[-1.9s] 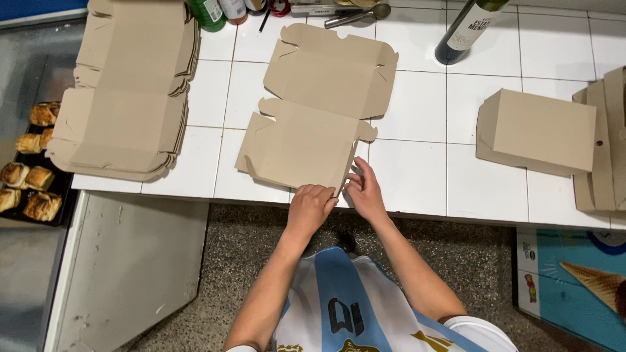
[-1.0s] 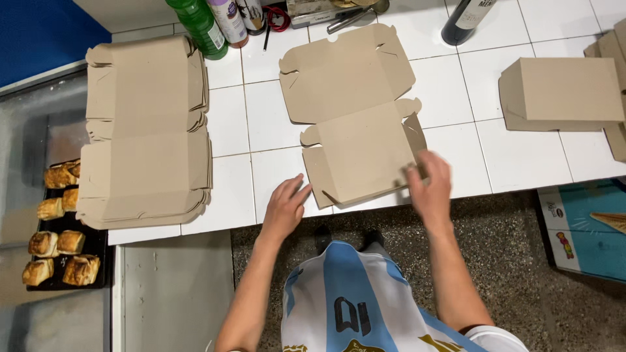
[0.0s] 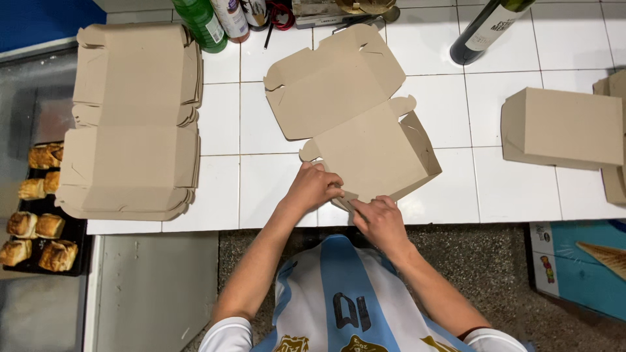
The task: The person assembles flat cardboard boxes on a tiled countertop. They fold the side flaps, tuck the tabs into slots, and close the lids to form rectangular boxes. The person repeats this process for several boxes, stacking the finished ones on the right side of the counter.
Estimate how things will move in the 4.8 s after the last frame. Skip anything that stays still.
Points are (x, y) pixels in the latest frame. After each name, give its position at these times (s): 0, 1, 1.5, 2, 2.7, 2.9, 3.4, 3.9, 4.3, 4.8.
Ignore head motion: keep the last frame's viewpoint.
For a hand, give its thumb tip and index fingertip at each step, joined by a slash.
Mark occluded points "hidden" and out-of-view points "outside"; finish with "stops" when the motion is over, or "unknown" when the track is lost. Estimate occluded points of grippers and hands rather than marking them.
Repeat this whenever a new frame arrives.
brown cardboard box: (352, 117) (362, 111) (365, 119) (370, 129) (407, 135) (410, 138) (427, 139) (425, 137) (422, 137) (399, 148)
left hand: (345, 193)/(341, 187) (373, 177)/(369, 174) (328, 186)/(335, 172) (370, 175)/(367, 173) (399, 182)/(403, 177) (409, 185)/(406, 179) (426, 191)/(422, 186) (414, 183)/(420, 176) (404, 179)/(410, 175) (415, 140)/(415, 132)
right hand: (356, 210)/(353, 205) (386, 202)/(390, 207) (396, 212)/(389, 191) (397, 204)/(395, 196) (434, 193)/(429, 192) (434, 194)/(431, 195) (428, 196)/(428, 197) (421, 194)/(428, 198) (419, 196)/(427, 203) (422, 186)/(420, 175)

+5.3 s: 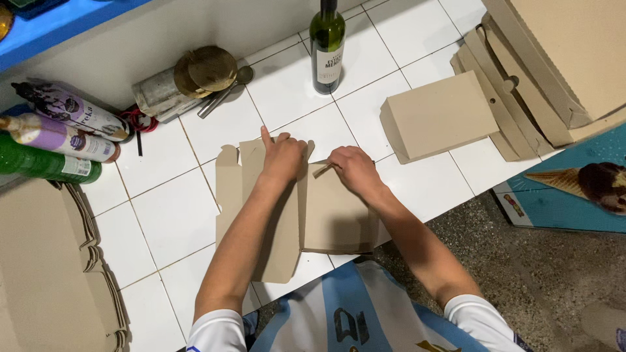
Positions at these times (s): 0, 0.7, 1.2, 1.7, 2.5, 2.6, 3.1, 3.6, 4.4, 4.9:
brown cardboard box: (298, 207) (302, 207) (304, 207) (304, 212) (305, 212) (305, 212) (292, 210) (229, 237) (195, 247) (191, 250)
left hand: (298, 157)/(302, 152) (306, 163)/(315, 165) (304, 166)/(315, 166) (310, 168)/(310, 172) (310, 156)/(312, 155) (304, 152)/(308, 146) (203, 247)/(186, 249) (196, 315)/(196, 316) (124, 304)/(113, 296) (275, 266)/(260, 244)
right hand: (335, 165)/(332, 164) (335, 163)/(338, 165) (333, 166)/(337, 165) (328, 163)/(329, 163) (326, 163)/(320, 158) (330, 162)/(321, 153) (343, 165)/(339, 159) (301, 256)/(291, 239) (268, 258)/(262, 248) (279, 209)/(264, 205)

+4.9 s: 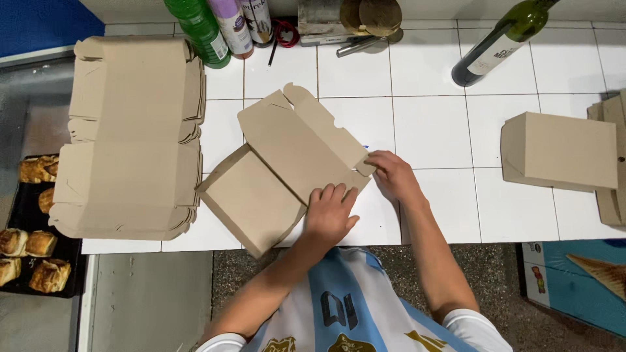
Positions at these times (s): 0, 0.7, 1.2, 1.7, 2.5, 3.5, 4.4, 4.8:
brown cardboard box: (286, 168) (265, 163) (260, 164) (258, 163) (255, 162) (257, 161) (256, 149) (259, 148)
left hand: (356, 217)/(355, 190) (314, 214)/(316, 209) (309, 213)/(315, 209) (309, 209)/(314, 207) (307, 206)/(310, 206) (311, 205)/(315, 209) (313, 196)/(309, 200) (317, 187)/(314, 186)
right hand: (376, 169)/(366, 159) (333, 201)/(328, 201) (329, 205)/(330, 204) (329, 200)/(329, 200) (325, 200)/(325, 202) (321, 194)/(326, 195) (342, 177)/(336, 176) (347, 174)/(340, 174)

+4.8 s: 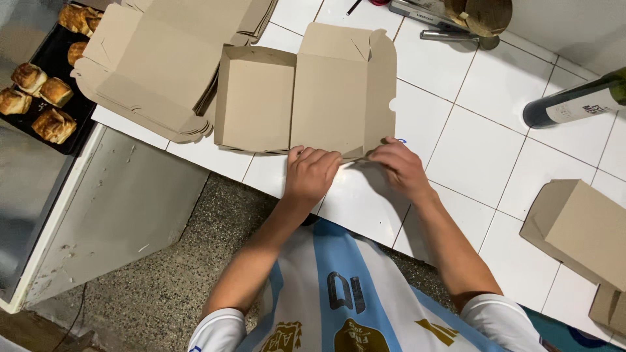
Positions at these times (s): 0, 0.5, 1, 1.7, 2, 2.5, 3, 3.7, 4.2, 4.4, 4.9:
brown cardboard box: (303, 96) (303, 99) (304, 105) (317, 128) (314, 131) (311, 132) (305, 128) (305, 122) (323, 130) (353, 135) (355, 144)
left hand: (340, 160)/(338, 158) (346, 165)/(349, 160) (345, 175)/(344, 175) (371, 101)/(384, 72) (366, 93)/(374, 86) (366, 90)/(375, 93) (363, 87)/(376, 94) (273, 49)/(266, 33) (257, 122)/(249, 109) (279, 145)/(272, 129) (322, 178)/(309, 151)
right hand: (376, 162)/(369, 159) (354, 161)/(353, 161) (367, 164)/(380, 137) (389, 126)/(417, 103) (396, 120)/(396, 110) (396, 119)/(392, 112) (391, 105)/(382, 95) (405, 112)/(401, 112) (375, 173)/(383, 165) (424, 180)/(438, 161) (369, 210)/(359, 173)

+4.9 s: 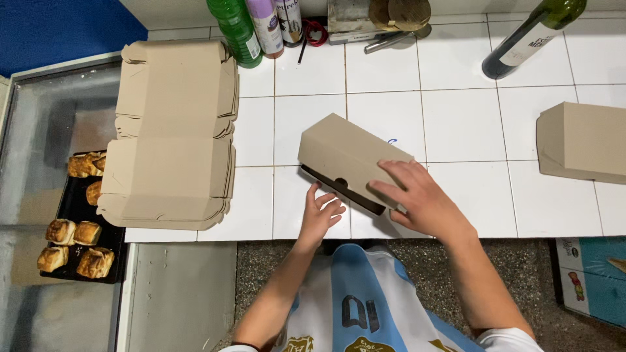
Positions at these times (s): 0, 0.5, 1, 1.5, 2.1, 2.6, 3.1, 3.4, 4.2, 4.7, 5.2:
brown cardboard box: (352, 161) (358, 162) (361, 165) (395, 171) (592, 157) (622, 138) (619, 138) outside stops
flat cardboard box blank: (169, 135) (169, 135) (169, 135) (169, 135) (169, 135) (169, 135) (169, 135) (169, 135) (169, 135) (169, 135) (183, 140)
left hand: (338, 202)/(316, 185) (290, 179)/(285, 171) (313, 173)/(312, 173) (352, 182)/(345, 172) (558, 178)/(526, 156) (601, 158)/(562, 133) (592, 162)/(553, 136) (535, 195)/(508, 174) (304, 309)/(305, 302) (197, 265)/(200, 258) (109, 186)/(94, 180)
right hand: (392, 212)/(367, 183) (386, 216)/(397, 187) (393, 195)/(406, 180) (438, 196)/(444, 182) outside outside outside (618, 214)/(620, 205) (348, 253)/(348, 253) (247, 214)/(251, 215) (221, 186)/(235, 178)

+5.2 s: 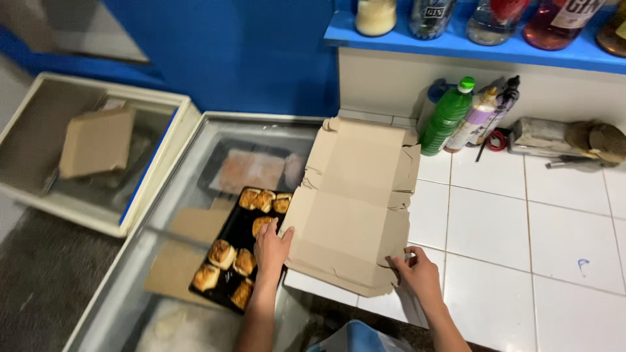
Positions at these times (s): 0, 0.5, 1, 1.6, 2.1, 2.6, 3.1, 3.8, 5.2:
flat cardboard box blank: (352, 203) (351, 202) (351, 203) (404, 241) (526, 281) (551, 266) (520, 245) (517, 242) (532, 244)
left hand: (292, 229)/(276, 219) (293, 221)/(289, 216) (294, 218)/(293, 211) (339, 250)/(337, 231) (453, 299)/(447, 272) outside/(568, 320) (575, 333)/(582, 316) (565, 328)/(571, 308) (459, 283)/(450, 263)
right hand: (394, 258)/(405, 254) (396, 253)/(405, 246) (403, 249)/(407, 239) (486, 307)/(497, 291) outside outside outside/(610, 343) (595, 347)/(595, 341) outside/(608, 333)

